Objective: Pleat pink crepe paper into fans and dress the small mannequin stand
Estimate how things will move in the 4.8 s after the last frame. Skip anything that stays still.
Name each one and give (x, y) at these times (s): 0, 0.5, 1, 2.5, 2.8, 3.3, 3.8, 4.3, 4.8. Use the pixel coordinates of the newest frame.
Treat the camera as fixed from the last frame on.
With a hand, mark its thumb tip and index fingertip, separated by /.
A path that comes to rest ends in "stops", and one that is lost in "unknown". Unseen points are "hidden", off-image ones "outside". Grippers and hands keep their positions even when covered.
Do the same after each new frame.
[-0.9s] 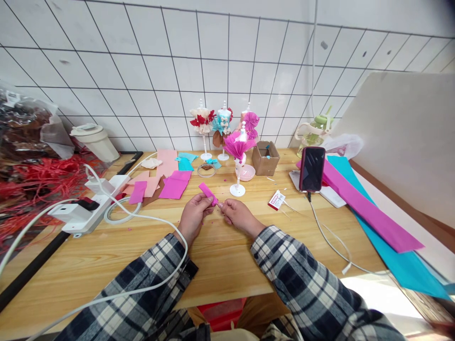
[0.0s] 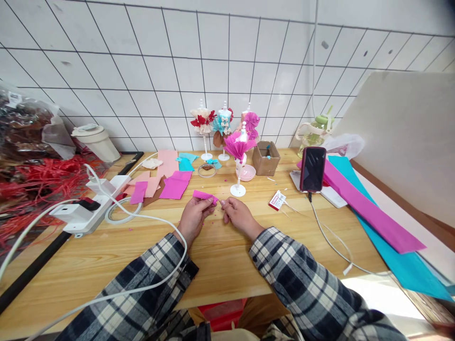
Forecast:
folded pink crepe paper strip: (205, 196) (206, 197) (206, 197) (209, 194) (208, 194) (208, 195) (211, 197) (216, 195) (210, 198)
small dark thread snips: (221, 203) (224, 202) (223, 202) (220, 206) (219, 206) (230, 203) (234, 198) stops
left hand: (215, 199)/(212, 198) (217, 200)/(215, 200) (217, 200)/(215, 200) (215, 201)/(211, 198) (215, 200)/(211, 197) (215, 199)/(213, 198) (218, 201)/(217, 199) (220, 201)/(223, 205) (215, 198)/(220, 198)
right hand: (220, 201)/(224, 211) (221, 200)/(223, 210) (221, 200)/(224, 210) (218, 204)/(221, 214) (217, 205)/(223, 214) (218, 204)/(220, 206) (223, 202)/(222, 200) (227, 202)/(229, 203) (224, 201)/(222, 204)

